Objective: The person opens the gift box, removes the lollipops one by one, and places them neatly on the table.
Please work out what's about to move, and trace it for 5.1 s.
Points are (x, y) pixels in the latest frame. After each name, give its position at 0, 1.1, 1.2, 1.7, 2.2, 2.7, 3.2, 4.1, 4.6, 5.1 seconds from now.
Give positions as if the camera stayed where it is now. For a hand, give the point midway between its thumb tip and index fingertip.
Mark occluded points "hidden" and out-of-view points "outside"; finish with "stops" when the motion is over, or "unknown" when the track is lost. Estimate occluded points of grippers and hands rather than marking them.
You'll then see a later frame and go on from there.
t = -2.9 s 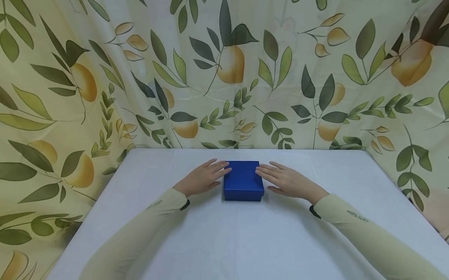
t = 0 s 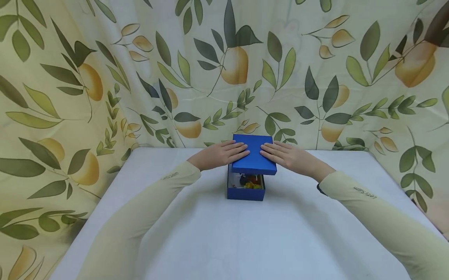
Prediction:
blue gift box lid: (254, 153) (314, 146) (316, 149) (316, 173) (313, 184) stops
left hand: (247, 154) (297, 143) (299, 146) (302, 170) (301, 181) (301, 183) (288, 164) (244, 170) (249, 172) (252, 175)
right hand: (276, 157) (346, 145) (348, 148) (342, 170) (339, 183) (338, 185) (332, 169) (278, 170) (271, 173) (271, 174)

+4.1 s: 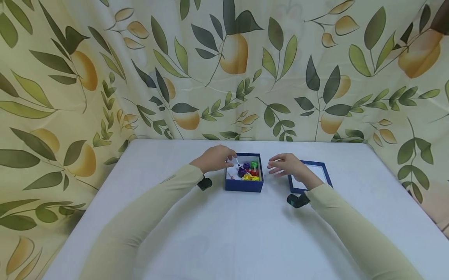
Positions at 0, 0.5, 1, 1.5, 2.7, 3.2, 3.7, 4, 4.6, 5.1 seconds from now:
green lollipop: (254, 166) (254, 166) (254, 166) (254, 166) (254, 165) (254, 165) (255, 162) (255, 158) (248, 153) (217, 149)
left hand: (243, 162) (248, 164) (251, 167) (256, 164) (266, 172) (265, 168) (266, 169) (265, 167) (255, 163) (226, 160)
right hand: (277, 162) (270, 166) stops

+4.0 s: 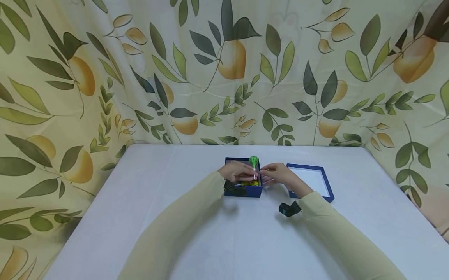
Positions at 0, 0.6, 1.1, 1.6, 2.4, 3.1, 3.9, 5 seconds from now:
green lollipop: (254, 163) (247, 158) (215, 153) (186, 159) (198, 169) (199, 169) (195, 169) (201, 168)
left hand: (263, 172) (254, 167) (224, 164) (195, 168) (205, 175) (205, 176) (202, 177) (207, 164)

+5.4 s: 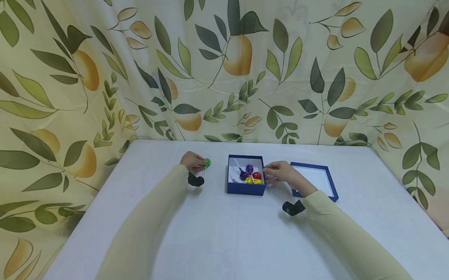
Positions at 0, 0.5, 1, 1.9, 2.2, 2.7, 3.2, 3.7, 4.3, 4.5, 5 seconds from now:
left hand: (214, 163) (211, 164) (210, 157) (255, 163) (257, 166) (261, 170) stops

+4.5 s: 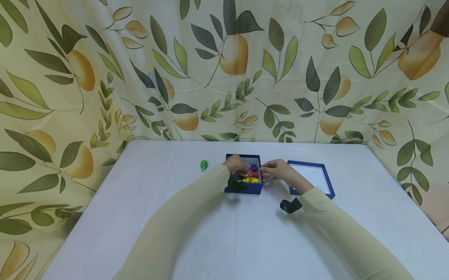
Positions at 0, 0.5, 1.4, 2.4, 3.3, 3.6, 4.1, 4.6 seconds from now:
purple lollipop: (253, 168) (253, 166) (247, 152) (204, 151) (194, 162) stops
left hand: (259, 170) (258, 168) (251, 159) (210, 158) (200, 169) stops

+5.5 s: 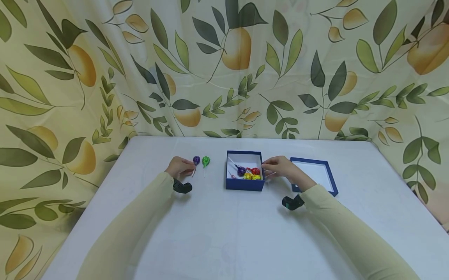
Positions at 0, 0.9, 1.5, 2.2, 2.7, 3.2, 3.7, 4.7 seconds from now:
left hand: (203, 166) (202, 168) (204, 169) (203, 168) (199, 165) (199, 158) (216, 152) (254, 165)

